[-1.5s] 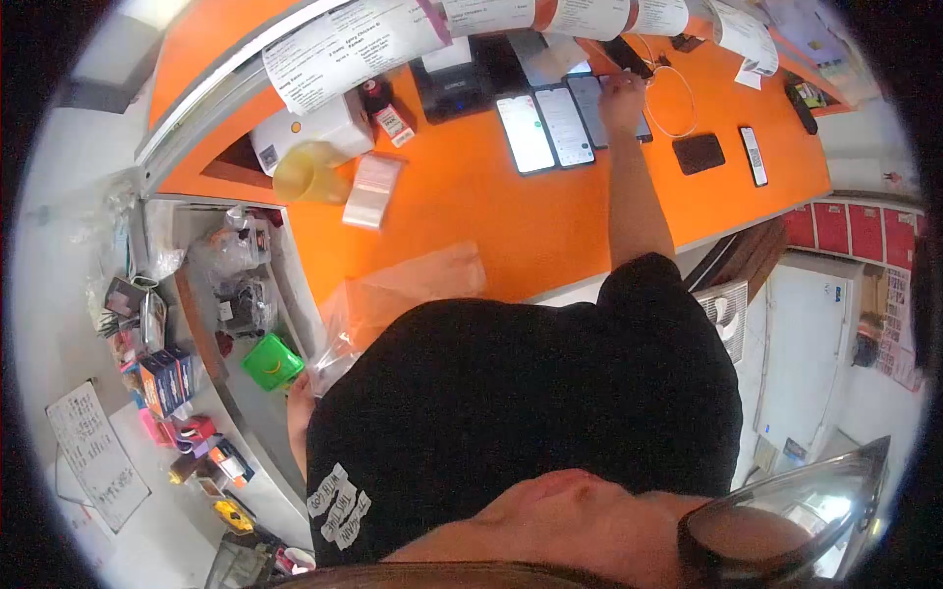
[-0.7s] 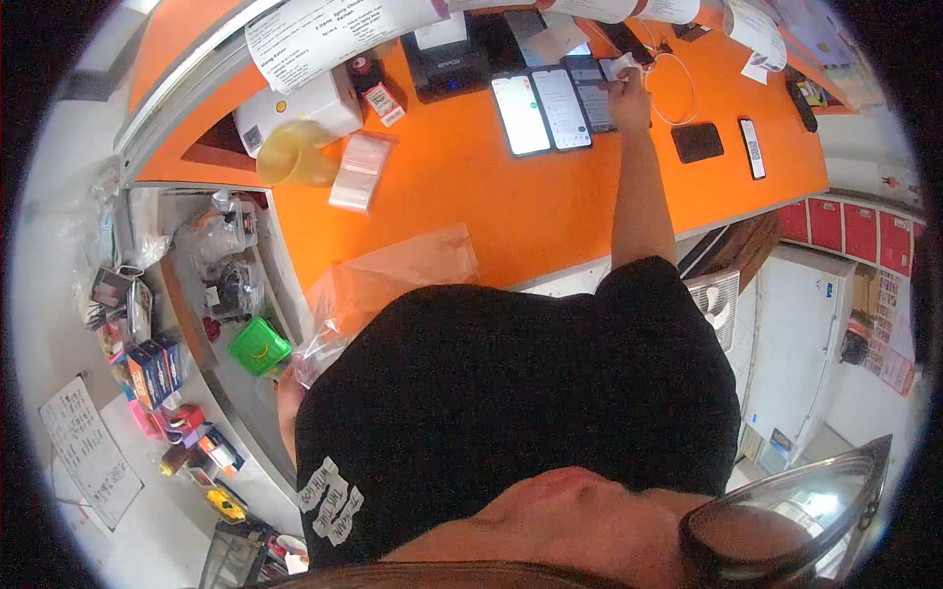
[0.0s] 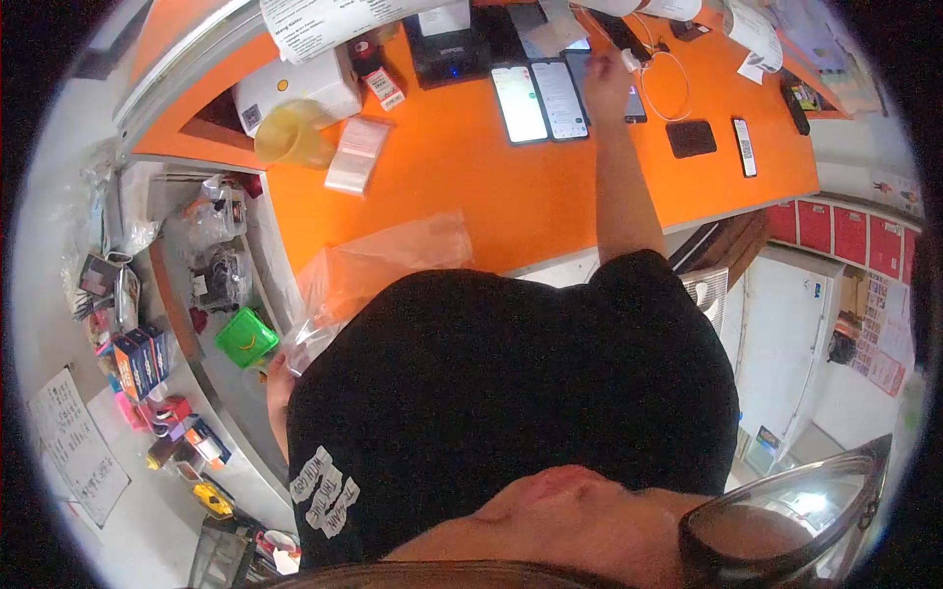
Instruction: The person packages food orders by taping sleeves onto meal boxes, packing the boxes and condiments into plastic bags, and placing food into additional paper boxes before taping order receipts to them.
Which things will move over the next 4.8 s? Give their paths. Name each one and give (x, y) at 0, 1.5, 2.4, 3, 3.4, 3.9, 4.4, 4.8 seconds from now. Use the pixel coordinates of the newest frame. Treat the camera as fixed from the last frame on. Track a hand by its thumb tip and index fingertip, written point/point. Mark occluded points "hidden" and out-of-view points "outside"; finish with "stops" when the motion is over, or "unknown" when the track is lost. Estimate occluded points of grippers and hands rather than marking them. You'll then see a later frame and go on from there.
large clear plastic bag: (376, 274) (388, 237) (388, 237) (388, 237) (388, 237) (388, 237) (374, 265) (353, 270)
short white order receipt: hidden (430, 256) (437, 179) (336, 270) (270, 330) (284, 387) (290, 444) (321, 527)
long white order receipt: (443, 19) (466, 241) (547, 123) outside (704, 2) (639, 26) (639, 26) hidden
left hand: (296, 348)/(302, 344) (445, 246)/(435, 236) (438, 174)/(434, 173) (330, 254)/(331, 257) (257, 301)/(265, 312) (259, 347)/(247, 331) (279, 441)/(276, 432) (321, 533)/(307, 526)
right hand: (590, 59)/(590, 55) (437, 214)/(434, 208) (619, 129)/(615, 105) outside outside outside (369, 298)/(356, 286) (354, 329)/(345, 322)

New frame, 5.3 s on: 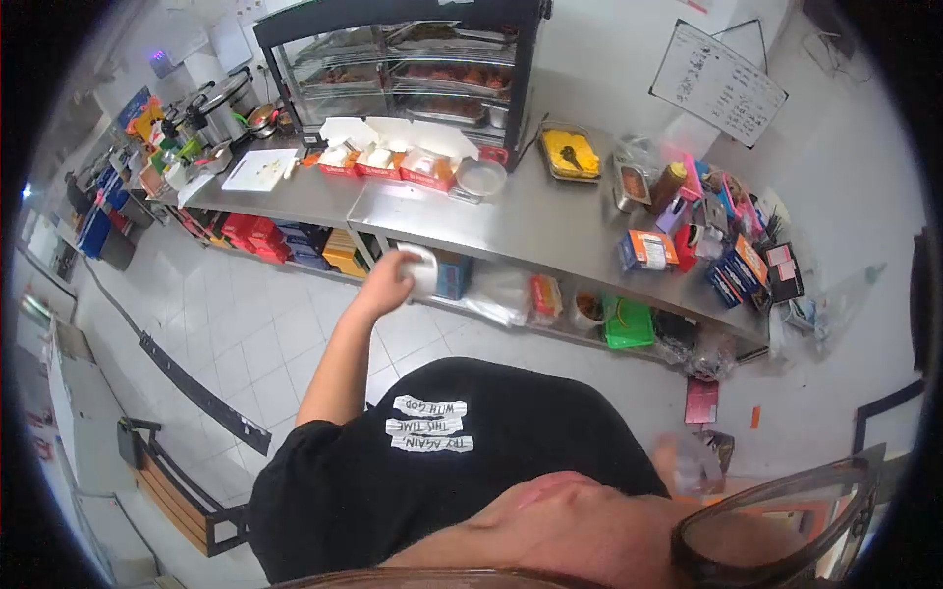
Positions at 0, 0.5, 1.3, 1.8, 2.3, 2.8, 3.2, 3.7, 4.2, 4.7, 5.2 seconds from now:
large clear plastic bag: (695, 468) hidden hidden hidden hidden (575, 390) (613, 260) (673, 377) (697, 387) (671, 392) (771, 476)
short white order receipt: (418, 272) outside outside outside outside outside outside outside outside outside hidden
left hand: (409, 277)/(414, 257) outside outside outside outside outside (580, 155)/(598, 154) (698, 295)/(694, 306) (726, 344)/(717, 354) (730, 323)/(729, 323) (759, 334)/(756, 331)
right hand: (655, 437)/(656, 433) (626, 309)/(626, 309) (570, 237)/(573, 240) (546, 253)/(551, 257) (544, 266)/(549, 272) (582, 297)/(588, 303) (658, 221)/(655, 223) (751, 396)/(745, 394) (748, 396)/(751, 403) (685, 453)/(704, 456) (773, 508)/(780, 502)

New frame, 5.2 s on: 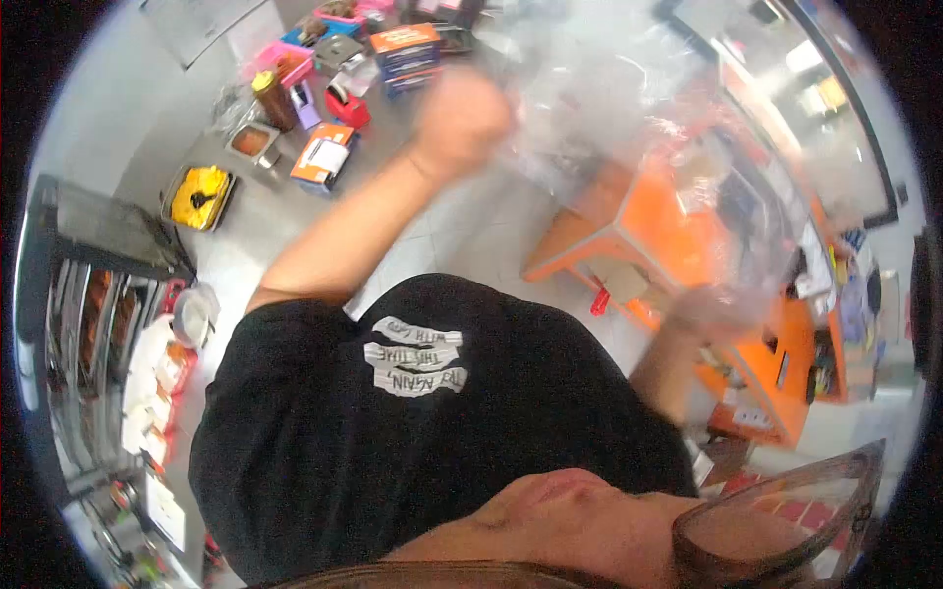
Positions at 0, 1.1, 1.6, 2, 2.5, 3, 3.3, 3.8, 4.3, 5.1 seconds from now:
large clear plastic bag: (648, 169) (331, 198) (275, 186) (270, 201) (263, 227) (262, 259) (266, 235) (261, 241) (259, 262) (264, 225)
orange and blue meal box: (405, 40) (405, 40) (405, 40) (391, 52) (257, 162) (250, 230) (255, 213) (254, 204) stops
orange and blue meal box: (410, 66) (410, 66) (410, 66) (410, 66) (410, 66) (410, 66) (410, 66) (402, 63) (265, 224) (290, 261)
left hand: (468, 127)/(461, 126) (247, 264)/(253, 269) (240, 265)/(243, 272) (251, 272)/(247, 257) (302, 246)/(249, 269) (284, 293)/(245, 308) (268, 286)/(239, 284) (263, 293)/(253, 284) (285, 291)/(249, 295) (274, 282)/(247, 265)
right hand: (693, 242)/(692, 222) (399, 118)/(395, 122) (313, 89)/(307, 82) (401, 47)/(371, 27) (261, 171)/(239, 132) (262, 242)/(236, 218) (278, 193)/(260, 179) (398, 64)/(373, 48) (260, 227)/(223, 206) (347, 85)/(351, 62)

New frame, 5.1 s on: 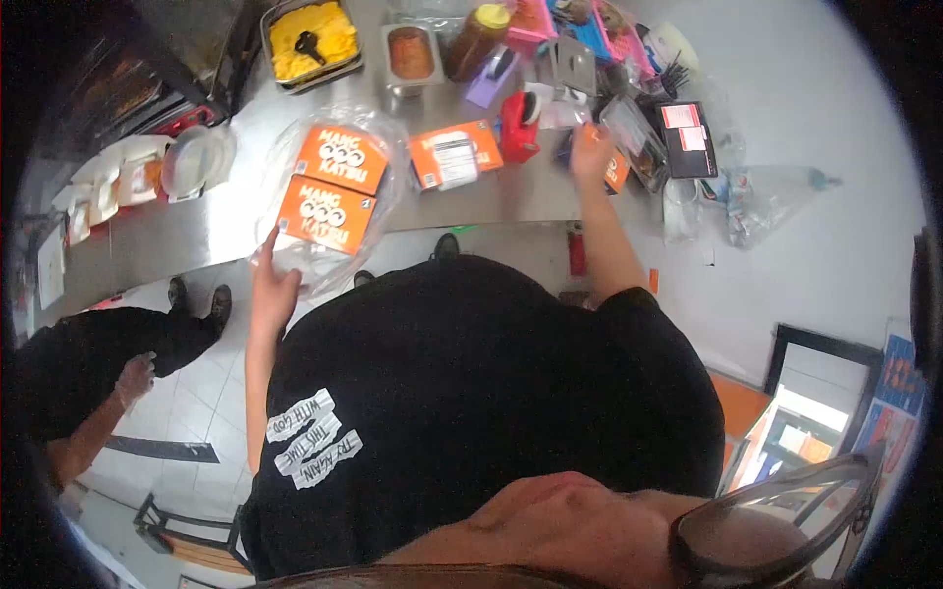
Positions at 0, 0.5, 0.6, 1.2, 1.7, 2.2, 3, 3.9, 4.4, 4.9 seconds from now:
large clear plastic bag: (330, 199) (328, 196) (327, 198) (324, 201) (327, 199) (324, 201) (375, 162) (513, 108) stops
orange and blue meal box: (598, 159) (592, 163) (556, 163) (567, 113) stops
orange meal box with taped receipt: (454, 155) (454, 155) (454, 155) (454, 155) (455, 151) (315, 222) (347, 192) stops
stack of clear disposable gloves: hidden hidden hidden hidden hidden hidden hidden (629, 71) (703, 60) (634, 63)
left hand: (290, 274)/(277, 224) (291, 270)/(279, 224) (294, 270)/(277, 226) (293, 264)/(245, 238) (293, 275)/(252, 238) (294, 279)/(240, 249) (277, 221)/(265, 167) (561, 85)/(573, 32) (568, 91)/(563, 51) (575, 91)/(560, 51)
right hand: (554, 135)/(583, 117) (590, 178)/(594, 134) (565, 185)/(563, 129) (397, 161)/(393, 100) (467, 180)/(427, 109) (304, 270)/(292, 208) (503, 69)/(485, 69) (638, 74)/(642, 75) (703, 61)/(700, 63) (635, 72)/(636, 73)

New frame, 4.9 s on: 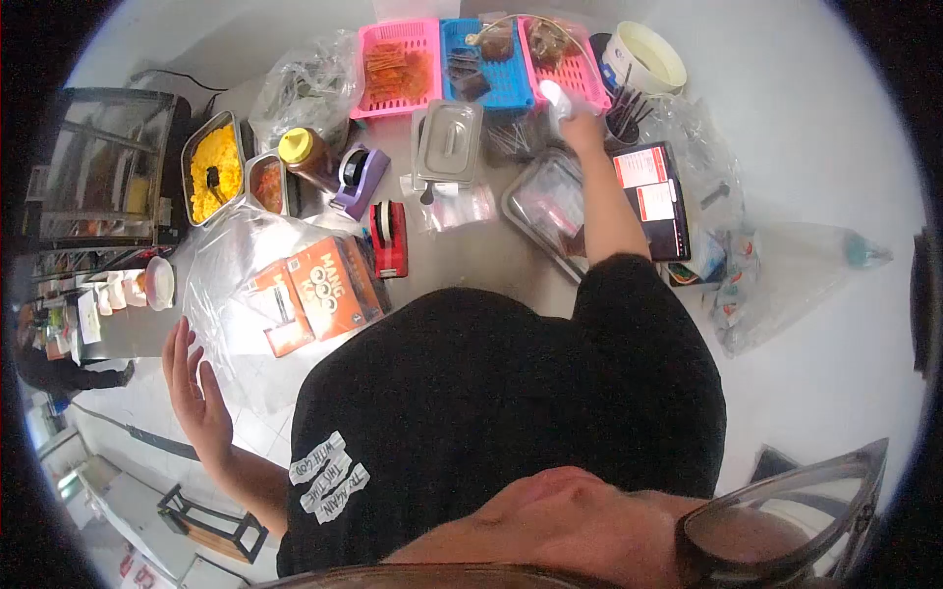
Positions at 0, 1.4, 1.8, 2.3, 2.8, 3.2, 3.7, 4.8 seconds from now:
stack of clear disposable gloves: (560, 103) (337, 303) (351, 285) (359, 300) (361, 307) (372, 283) (365, 263) (467, 169)
pair of clear disposable gloves: hidden hidden (462, 219) (525, 179) (526, 174) (527, 171) (528, 168) hidden
left hand: (200, 361)/(185, 323) (312, 298)/(347, 277) (286, 308)/(344, 271) (283, 313)/(336, 261) (304, 305)/(364, 269) (319, 289)/(357, 256) (295, 279)/(355, 251) (339, 282)/(362, 233)
right hand: (560, 116)/(568, 115) (424, 305)/(429, 292) (476, 253)/(488, 245) (557, 148)/(566, 132) (429, 304)/(429, 285) (444, 268)/(443, 247) (583, 145)/(575, 127) (507, 152)/(508, 145)

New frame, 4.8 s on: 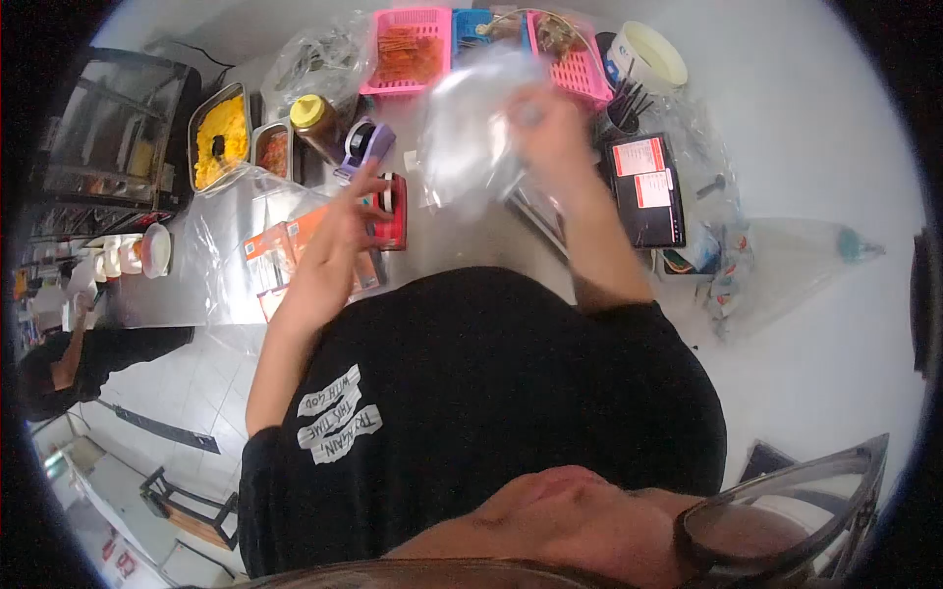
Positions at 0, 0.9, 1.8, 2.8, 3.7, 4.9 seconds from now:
large clear plastic bag: (273, 247) (274, 272) (235, 327) (259, 368) (255, 292) (298, 278)
orange and blue meal box: (314, 239) (314, 239) (314, 239) (311, 356) (339, 265) (313, 268)
orange meal box with taped receipt: (271, 268) (271, 268) (271, 268) (256, 348) (283, 293) (283, 302)
stack of clear disposable gloves: (474, 130) hidden hidden hidden hidden (575, 121)
pair of clear disposable gloves: hidden (472, 61) (261, 314) hidden hidden hidden
left hand: (347, 210)/(371, 176) (225, 304)/(203, 286) (161, 371)/(171, 332) (213, 382)/(270, 367) (162, 276)/(174, 275) (285, 274)/(298, 268)
right hand: (513, 116)/(514, 111) (447, 85)/(456, 62) (263, 317)/(261, 297) (165, 434)/(160, 442) (291, 285)/(296, 276) (580, 240)/(587, 239)

